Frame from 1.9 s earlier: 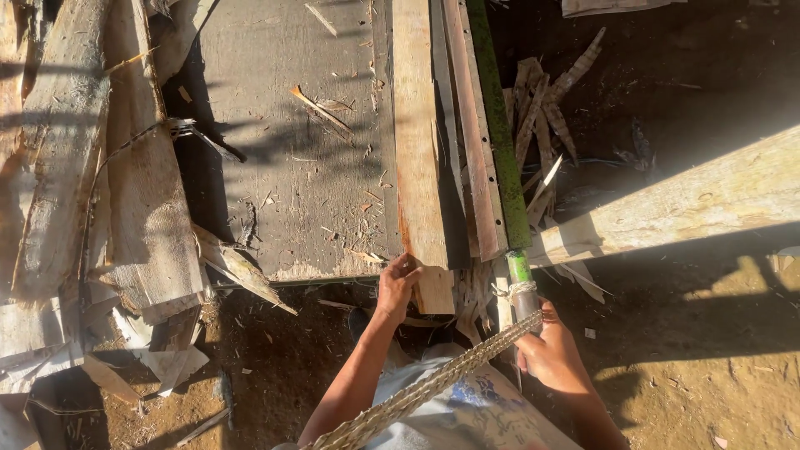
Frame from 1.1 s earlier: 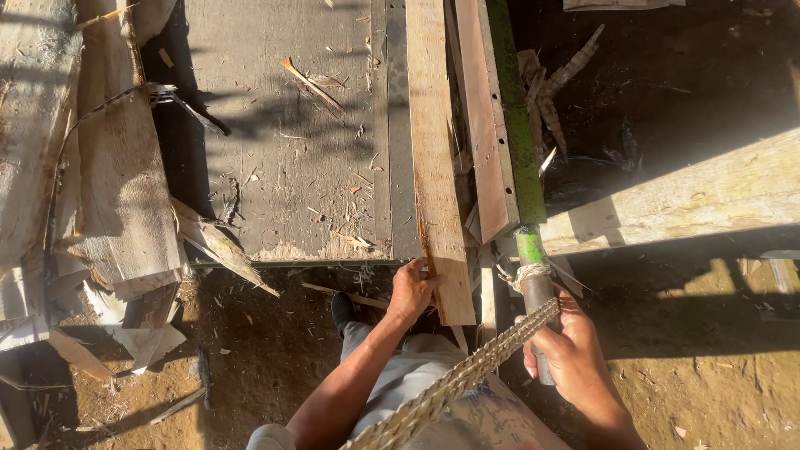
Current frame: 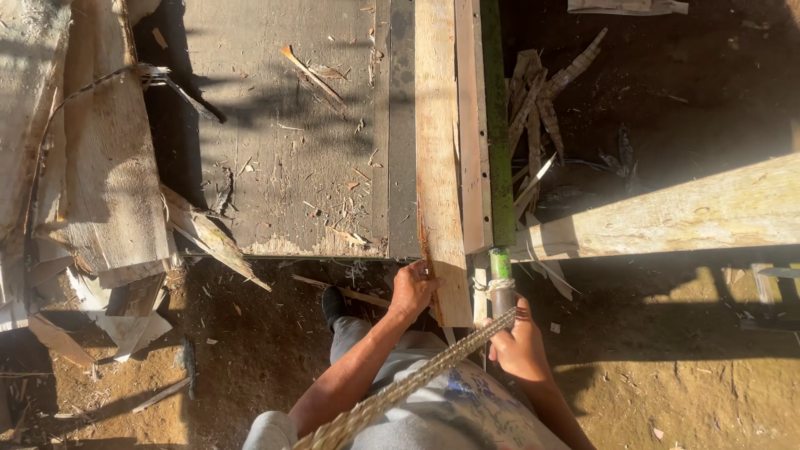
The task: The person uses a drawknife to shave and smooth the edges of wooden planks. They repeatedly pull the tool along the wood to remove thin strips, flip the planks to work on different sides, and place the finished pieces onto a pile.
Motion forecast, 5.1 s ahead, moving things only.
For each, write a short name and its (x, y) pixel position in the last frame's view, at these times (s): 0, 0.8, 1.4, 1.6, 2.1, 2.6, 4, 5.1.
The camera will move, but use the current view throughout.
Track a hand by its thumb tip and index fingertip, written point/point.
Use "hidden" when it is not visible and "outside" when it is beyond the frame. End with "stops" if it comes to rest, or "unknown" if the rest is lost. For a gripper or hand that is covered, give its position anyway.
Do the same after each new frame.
green lever cutter blade arm: (486, 131) (491, 143) (483, 156) (484, 152) (497, 138) (502, 123) (502, 123) (485, 140)
tan wood strip with orange edge: (438, 150) (444, 148) (442, 154) (428, 147) (414, 145) (417, 133) (329, 201) (209, 209)
left hand: (442, 279)/(434, 263) (437, 243)/(438, 237) (435, 232)/(429, 235) (422, 225)/(420, 226) (402, 231)/(402, 238) (406, 213)/(409, 214) (297, 252)/(308, 256) (174, 215)/(178, 215)
right hand: (489, 323)/(498, 296) (491, 318)/(505, 294) (479, 315)/(497, 292) (481, 315)/(498, 295) (512, 317)/(506, 294) (436, 315)/(442, 291) (437, 308)/(433, 299) (488, 320)/(499, 292)

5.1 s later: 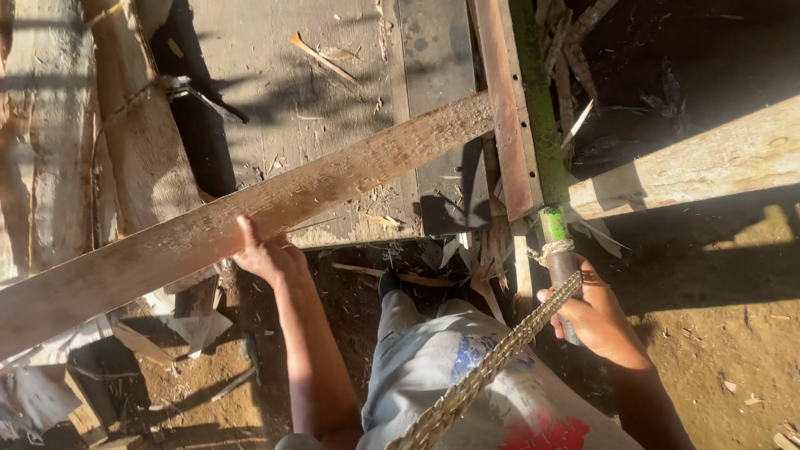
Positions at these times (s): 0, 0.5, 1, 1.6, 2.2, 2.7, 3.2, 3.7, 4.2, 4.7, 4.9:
green lever cutter blade arm: (522, 106) (545, 86) (506, 108) (515, 71) (520, 69) (526, 76) stops
tan wood strip with orange edge: (250, 215) (243, 157) (224, 168) (305, 74) (401, 110) (407, 110) (425, 97) (419, 106) (353, 137) (345, 148) (336, 149)
long thin wood sliver: hidden hidden (306, 185) (333, 202) (373, 101) (286, 62) (277, 119) stops
left hand: (220, 226)/(223, 225) (195, 164)/(184, 176) (182, 172)/(182, 186) (298, 75)/(291, 80) (381, 141)/(385, 143) (290, 96)/(306, 93) (397, 183)/(377, 171) (407, 182)/(395, 160) (296, 252)/(289, 232) (341, 170)/(362, 173) (331, 167)/(347, 166)
right hand: (541, 292)/(548, 261) (577, 291)/(593, 245) (519, 278)/(532, 262) (544, 287)/(561, 269) (577, 280)/(544, 264) (474, 302)/(475, 298) (469, 275)/(465, 272) (455, 245)/(456, 232) (447, 270)/(439, 254) (545, 277)/(530, 261) (575, 280)/(550, 264)

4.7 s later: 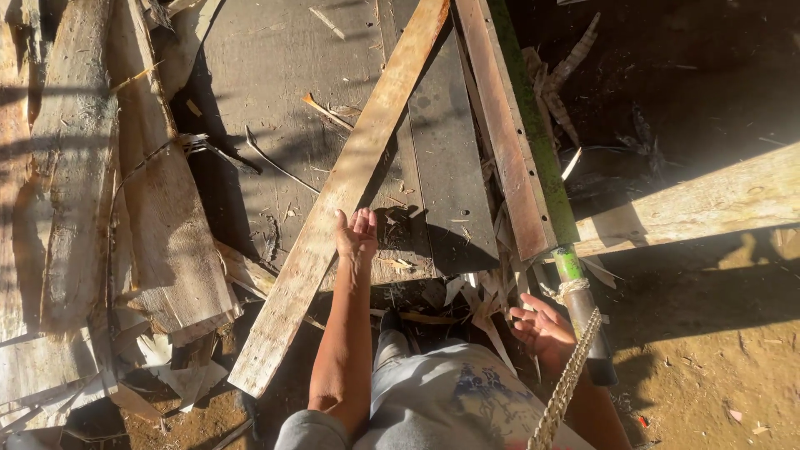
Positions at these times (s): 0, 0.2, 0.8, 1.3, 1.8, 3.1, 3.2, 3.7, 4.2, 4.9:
green lever cutter blade arm: (519, 131) (519, 131) (503, 137) (507, 140) (482, 155) (472, 61) stops
tan wood strip with orange edge: (344, 188) (335, 188) (216, 198) (220, 175) (223, 178) (158, 330) (82, 361) hidden hidden hidden
pale ragged wood veneer sheet: (75, 156) (75, 156) (75, 156) (75, 156) (75, 156) (75, 156) (75, 156) (75, 156) (75, 156) (164, 149)
left hand: (340, 208)/(359, 210) (331, 205)/(345, 204) (187, 230)/(173, 241) (139, 196)/(110, 200) (175, 193)/(156, 195) (119, 369)/(109, 360) (12, 422)/outside (63, 414)/(61, 405) (61, 304)/(10, 328) (132, 326)/(138, 319)
right hand: (538, 314)/(523, 298) (567, 317)/(542, 301) (548, 354)/(550, 338) (545, 335)/(557, 307) (500, 332)/(514, 314) (463, 308)/(467, 297) (410, 312)/(415, 295) (172, 387)/(175, 361) (306, 346)/(306, 337) (202, 307)/(216, 286)

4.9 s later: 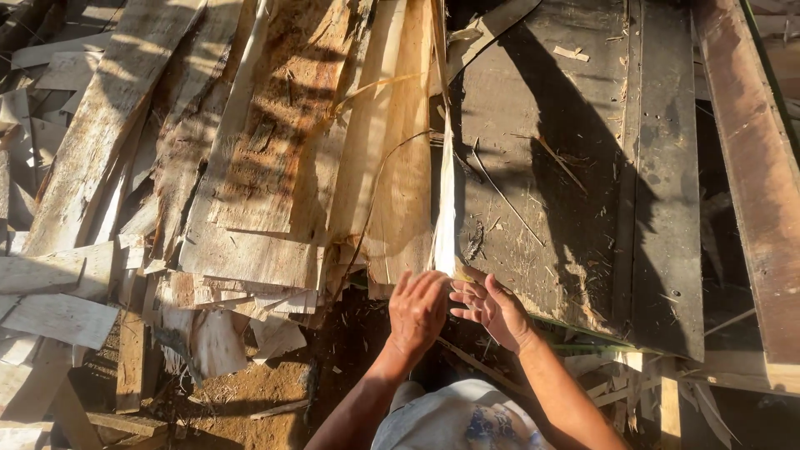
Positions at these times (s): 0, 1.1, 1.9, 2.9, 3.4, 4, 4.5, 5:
green lever cutter blade arm: (760, 175) (760, 175) (760, 175) (766, 222) (796, 237) (719, 232) (751, 234) (764, 236)
pale ragged wood veneer sheet: (444, 150) (571, 161) (617, 222) (600, 204) (609, 216) (587, 226) (596, 205) (599, 219)
left hand: (442, 278)/(443, 274) (435, 294)/(419, 263) (639, 377)/(632, 375) (594, 336)/(586, 310) (617, 328)/(601, 300) (593, 334)/(581, 308) (602, 355)/(591, 318) (619, 366)/(618, 364)
right hand: (484, 288)/(465, 275) (553, 299)/(551, 295) (638, 401)/(631, 400) outside/(789, 420) outside (697, 433)/(700, 421) (753, 439)/(747, 428) (776, 448)/(770, 435)

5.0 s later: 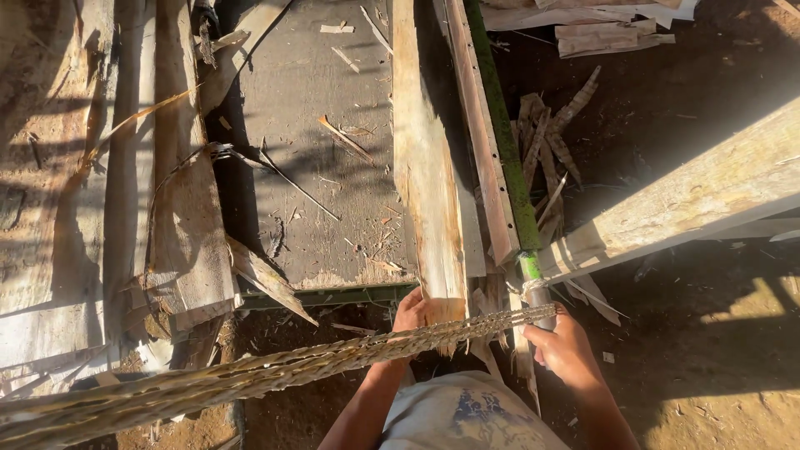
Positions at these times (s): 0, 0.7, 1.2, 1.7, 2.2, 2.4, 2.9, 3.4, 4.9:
green lever cutter blade arm: (491, 138) (498, 149) (492, 148) (502, 154) (478, 165) (476, 150) (480, 137) (489, 156) (505, 169)
pale ragged wood veneer sheet: (425, 162) (429, 164) (441, 135) (450, 145) (434, 143) (418, 145) (414, 146) (419, 163) (406, 192)
left hand: (430, 298)/(434, 295) (444, 282)/(430, 255) (455, 231)/(442, 206) (454, 229)/(443, 204) (443, 229)/(430, 208) (422, 246)/(413, 230) (420, 257)/(411, 244) (418, 277)/(420, 259) (409, 196)/(409, 198)
right hand: (524, 328)/(529, 316) (530, 317)/(537, 300) (526, 321)/(538, 300) (535, 315)/(547, 294) (501, 327)/(514, 313) (503, 322)/(517, 310) (511, 327)/(521, 306) (517, 328)/(528, 309) (492, 357)/(481, 343)

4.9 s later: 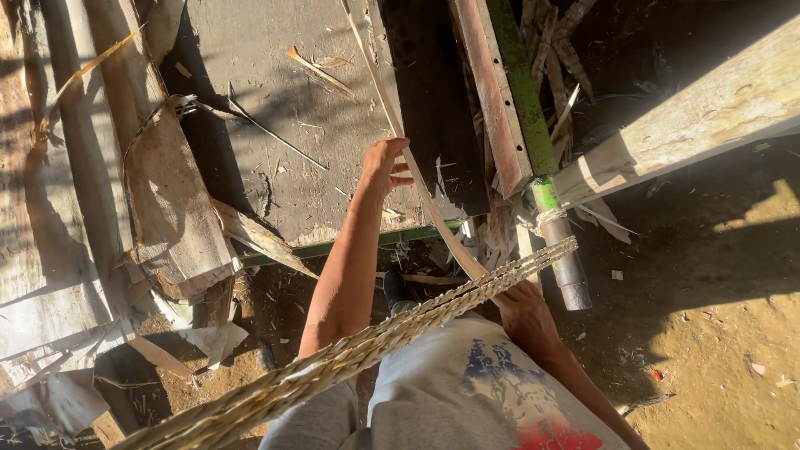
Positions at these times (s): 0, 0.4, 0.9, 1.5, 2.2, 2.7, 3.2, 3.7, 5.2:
green lever cutter blade arm: (506, 100) (506, 100) (514, 104) (497, 117) (493, 118) (489, 84) (485, 71) (489, 88) (504, 123)
pale ragged wood veneer sheet: (400, 135) (302, 106) (269, 170) (271, 167) (284, 139) (254, 130) (343, 136) (333, 96) (388, 165)
left hand: (404, 140)/(404, 141) (343, 134)/(341, 134) (310, 163)/(312, 175) (323, 169)/(327, 171) (342, 135)/(343, 149) (337, 156)/(329, 160) (389, 213)/(383, 209) (352, 207)/(343, 170) (376, 218)/(369, 215)
right hand: (503, 302)/(490, 290) (532, 278)/(530, 253) (555, 276)/(555, 239) (513, 272)/(524, 252) (522, 284)/(529, 268) (518, 283)/(526, 265) (528, 281)/(533, 265) (531, 277)/(545, 266) (536, 274)/(546, 262)

